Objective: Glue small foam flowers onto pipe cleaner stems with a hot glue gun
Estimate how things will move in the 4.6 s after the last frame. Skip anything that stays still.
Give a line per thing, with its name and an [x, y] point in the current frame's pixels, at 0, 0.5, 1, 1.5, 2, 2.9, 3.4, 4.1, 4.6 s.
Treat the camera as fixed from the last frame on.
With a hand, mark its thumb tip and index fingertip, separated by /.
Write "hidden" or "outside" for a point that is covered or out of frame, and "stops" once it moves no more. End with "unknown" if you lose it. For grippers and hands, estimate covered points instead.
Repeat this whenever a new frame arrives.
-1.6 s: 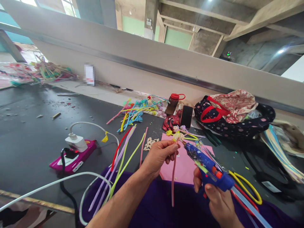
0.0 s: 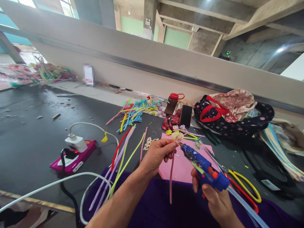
blue hot glue gun: [205, 168] [197, 175] [188, 178] stops
pink pipe cleaner with cream flower: [172, 167] [155, 152] [150, 152] [145, 154] [153, 157] [171, 171] [169, 169] [169, 171] [166, 175]
left hand: [176, 143]/[177, 150] [154, 129]/[156, 131] [150, 128]/[152, 129] [153, 130]/[155, 133] [157, 131]/[158, 137] [173, 141]/[174, 148] [175, 140]/[173, 149] [175, 141]/[173, 149] [176, 143]/[174, 150]
right hand: [202, 187]/[196, 173] [195, 188]/[200, 183] [197, 187]/[199, 176] [159, 143]/[158, 144] [162, 139]/[162, 141] [177, 144]/[175, 145] [178, 143]/[177, 146] [179, 142]/[178, 145] [180, 145]/[177, 146]

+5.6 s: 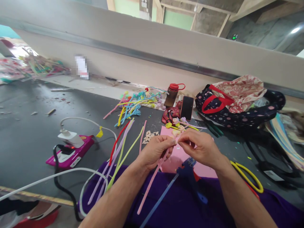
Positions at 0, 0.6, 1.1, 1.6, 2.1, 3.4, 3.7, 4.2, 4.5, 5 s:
pink pipe cleaner with cream flower: [156, 171] [155, 173] [151, 169] [152, 171] [152, 171] [151, 168] [153, 167] [155, 168] [155, 168] [153, 165]
left hand: [176, 139]/[173, 147] [177, 142]/[176, 149] [178, 147]/[179, 154] [179, 148]/[179, 155] [179, 150]/[180, 155] [178, 144]/[179, 152] [176, 142]/[179, 149] [178, 143]/[179, 152] [179, 144]/[180, 152] [174, 140]/[177, 147]
right hand: [182, 143]/[179, 144] [184, 143]/[182, 144] [188, 142]/[187, 144] [186, 144]/[186, 146] [187, 145]/[187, 147] [194, 139]/[187, 137] [194, 136]/[188, 133] [188, 136]/[184, 135] [186, 135]/[187, 140] [189, 131]/[186, 131]

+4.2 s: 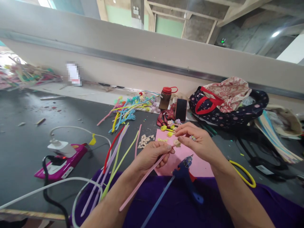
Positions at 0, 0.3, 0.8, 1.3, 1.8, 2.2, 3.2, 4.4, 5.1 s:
pink pipe cleaner with cream flower: [149, 172] [149, 173] [147, 170] [147, 170] [149, 171] [150, 171] [156, 160] [160, 153] [156, 158]
left hand: [172, 146]/[173, 154] [172, 146]/[174, 154] [167, 143]/[170, 150] [168, 143]/[170, 149] [168, 143]/[170, 150] [168, 143]/[169, 151] [173, 148]/[171, 150] [173, 150]/[172, 151] [167, 142]/[169, 147]
right hand: [180, 138]/[176, 138] [179, 137]/[179, 142] [181, 133]/[178, 133] [179, 136]/[175, 136] [181, 135]/[175, 134] [183, 135]/[179, 134] [184, 136]/[180, 136] [187, 137]/[177, 137] [185, 132]/[186, 131]

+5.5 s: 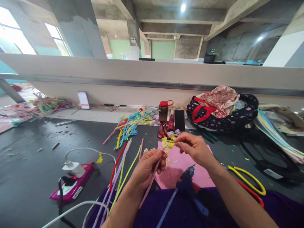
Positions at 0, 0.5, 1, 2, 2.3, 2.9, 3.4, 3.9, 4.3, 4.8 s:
pink pipe cleaner with cream flower: [154, 172] [156, 172] [157, 172] [157, 173] [157, 173] [157, 173] [157, 173] [156, 181] [157, 182] [162, 174]
left hand: [163, 151]/[166, 158] [166, 154]/[169, 161] [166, 154]/[169, 162] [166, 155]/[169, 163] [167, 155]/[169, 162] [166, 154]/[169, 162] [167, 155]/[170, 163] [160, 162]/[162, 162] [162, 161]/[161, 161] [161, 153]/[162, 153]
right hand: [177, 145]/[175, 144] [176, 148]/[171, 145] [177, 148]/[172, 146] [174, 151]/[169, 143] [175, 149]/[169, 144] [172, 157]/[168, 146] [173, 156]/[168, 147] [174, 152]/[168, 144] [172, 155]/[167, 147] [169, 155]/[164, 156]

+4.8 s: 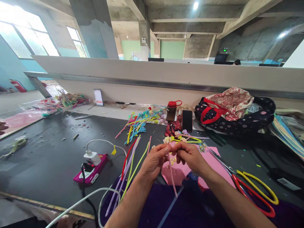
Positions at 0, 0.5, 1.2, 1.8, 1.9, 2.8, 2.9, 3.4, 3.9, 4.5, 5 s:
pink pipe cleaner with cream flower: [171, 168] [170, 168] [166, 164] [169, 171] [167, 169] [167, 155] [168, 155] [168, 155] [165, 156] stops
left hand: [171, 149]/[171, 150] [173, 154]/[171, 154] stops
right hand: [177, 152]/[173, 152] [183, 147]/[179, 146] [179, 149]/[175, 149] [168, 163]/[167, 168] [167, 163]/[167, 169] [179, 159]/[175, 149] [178, 160]/[175, 145] [178, 159]/[175, 145] [180, 161]/[176, 143] [181, 153]/[177, 148] [181, 153]/[176, 149]

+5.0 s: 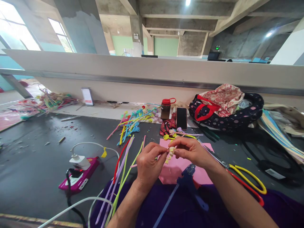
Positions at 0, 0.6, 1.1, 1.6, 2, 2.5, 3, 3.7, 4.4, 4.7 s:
pink pipe cleaner with cream flower: [158, 157] [154, 157] [144, 152] [136, 159] [136, 159] [139, 158] [139, 158] [153, 164] [157, 166] [158, 166]
left hand: [166, 153]/[168, 153] [163, 151]/[163, 150] [153, 143]/[152, 143] [145, 139]/[144, 140] [145, 139]/[145, 141] [146, 139]/[146, 140] [148, 141]/[149, 142] [164, 146]/[163, 149] [163, 145]/[164, 150] [164, 145]/[165, 150]
right hand: [174, 153]/[169, 149] [178, 144]/[176, 143] [168, 150]/[168, 153] [157, 148]/[156, 149] [153, 154]/[152, 155] [152, 152]/[152, 153] [150, 147]/[151, 149] [169, 151]/[169, 150] [169, 147]/[169, 147] [168, 148]/[168, 149]

